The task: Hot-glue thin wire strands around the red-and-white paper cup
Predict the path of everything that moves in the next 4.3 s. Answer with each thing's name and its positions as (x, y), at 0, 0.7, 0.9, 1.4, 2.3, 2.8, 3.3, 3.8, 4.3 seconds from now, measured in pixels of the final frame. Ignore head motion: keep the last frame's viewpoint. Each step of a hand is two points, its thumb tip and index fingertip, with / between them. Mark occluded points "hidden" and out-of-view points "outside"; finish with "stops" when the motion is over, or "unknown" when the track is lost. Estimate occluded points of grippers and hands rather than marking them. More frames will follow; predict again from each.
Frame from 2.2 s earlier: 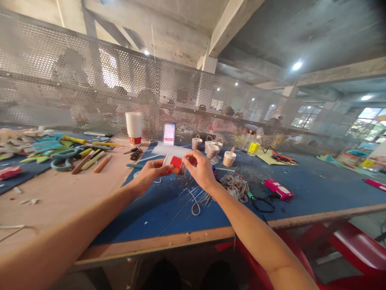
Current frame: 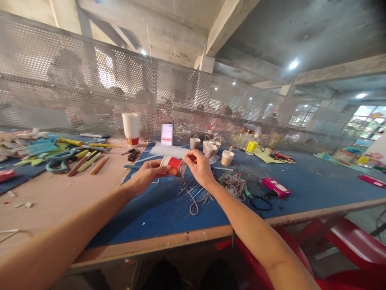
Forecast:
red-and-white paper cup: (173, 165) (173, 166) (174, 167) (174, 167) (175, 170) (176, 169) (172, 164) (169, 165) (167, 161)
left hand: (173, 167)/(174, 168) (174, 168)/(175, 168) (174, 168)/(176, 168) (174, 168)/(177, 168) (175, 173)/(177, 173) (175, 172)/(177, 172) (170, 165)/(172, 165) (169, 162)/(171, 163) (167, 161)/(168, 162)
right hand: (185, 157)/(186, 159) (185, 158)/(186, 160) (185, 159)/(186, 161) (184, 159)/(185, 162) (184, 163)/(186, 165) (183, 161)/(186, 164) (184, 156)/(183, 159) (181, 164)/(181, 160) (178, 168)/(177, 169)

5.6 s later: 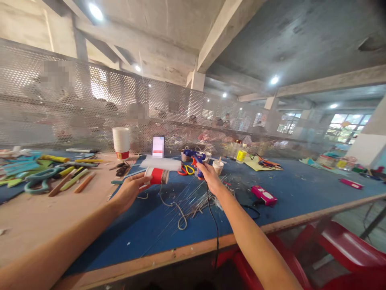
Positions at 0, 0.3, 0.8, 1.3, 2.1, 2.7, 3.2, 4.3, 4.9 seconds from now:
blue hot glue gun: (195, 158) (189, 162) (180, 173) (181, 173) (180, 176) stops
right hand: (197, 162)/(195, 167) (187, 169)/(188, 172) (176, 180)/(175, 181) (174, 181)/(175, 183) (175, 182)/(177, 179) stops

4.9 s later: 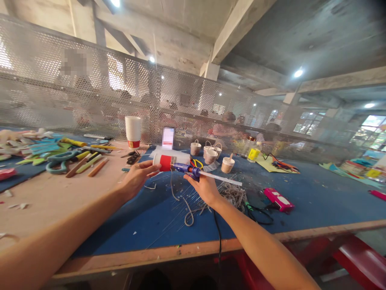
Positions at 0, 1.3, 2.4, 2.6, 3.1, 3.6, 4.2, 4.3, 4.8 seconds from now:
red-and-white paper cup: (164, 163) (163, 162) (164, 164) (163, 163) (164, 164) (166, 165) (163, 163) (164, 164) (168, 169)
blue hot glue gun: (189, 171) (188, 171) (194, 165) (198, 162) (200, 169) (198, 175) (203, 182) stops
left hand: (162, 166)/(164, 164) (162, 165)/(163, 163) (161, 165)/(163, 163) (161, 165)/(162, 164) (161, 164)/(159, 164) (163, 166)/(164, 164) (162, 164)/(163, 164) (162, 165)/(164, 164) (167, 170)/(170, 170)
right hand: (185, 176)/(186, 173) (185, 178)/(187, 172) (189, 170)/(189, 173) (195, 169)/(197, 171) (198, 174)/(203, 180) (200, 176)/(206, 179) (170, 177)/(171, 176) (174, 173)/(175, 175) (177, 168)/(177, 169)

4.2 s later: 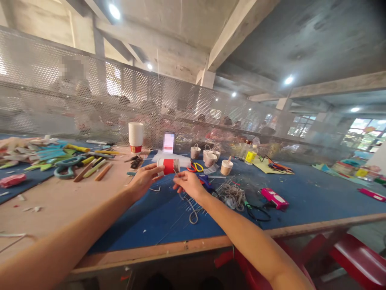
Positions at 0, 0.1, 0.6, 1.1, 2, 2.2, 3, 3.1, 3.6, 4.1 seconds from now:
red-and-white paper cup: (168, 166) (169, 167) (173, 172) (174, 174) (176, 176) (176, 176) (177, 177) (177, 177) (176, 173) (173, 171)
gray strand with looped end: (186, 198) (187, 199) (190, 202) stops
left hand: (166, 167)/(167, 166) (167, 167)/(168, 167) (172, 172)/(174, 172) (174, 173)/(175, 174) (174, 174)/(176, 174) (174, 175)/(176, 175) (174, 177)/(177, 176) (174, 177)/(177, 176) (171, 173)/(173, 172) (170, 171)/(172, 169)
right hand: (174, 179)/(175, 178) (178, 175)/(178, 177) (181, 170)/(181, 171) (183, 168)/(183, 170) (185, 168)/(185, 170) (185, 168)/(186, 171) (187, 169)/(187, 172) (187, 169)/(188, 172) (193, 163)/(193, 165) (181, 174)/(184, 166)

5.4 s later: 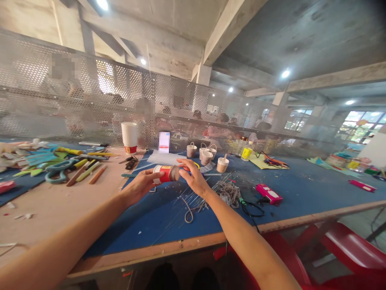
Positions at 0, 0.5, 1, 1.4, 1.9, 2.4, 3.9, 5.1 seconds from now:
blue hot glue gun: hidden hidden hidden hidden hidden (196, 178) hidden (199, 162)
right hand: (180, 171)/(176, 162) (178, 173)/(177, 171) (182, 169)/(180, 168) (182, 176)/(187, 168) (174, 179)/(177, 167) (199, 175)/(205, 176) (181, 178)/(184, 171) (200, 171)/(200, 172)

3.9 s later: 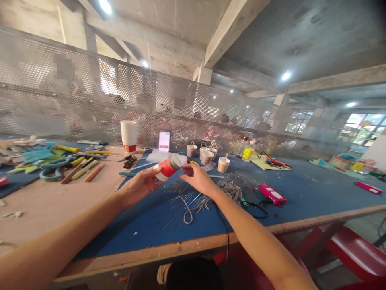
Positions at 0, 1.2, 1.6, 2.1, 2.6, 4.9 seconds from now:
red-and-white paper cup: (168, 167) (165, 169) (169, 173) (172, 180) (165, 171) (163, 169)
left hand: (161, 168)/(167, 164) (162, 169)/(161, 167) (168, 175)/(168, 172) (170, 179)/(171, 178) (164, 171)/(164, 169) (165, 171)/(165, 166)
right hand: (180, 176)/(184, 170) (200, 169)/(200, 170) (192, 168)/(193, 162) (184, 173)/(184, 167) (186, 175)/(187, 171) unknown

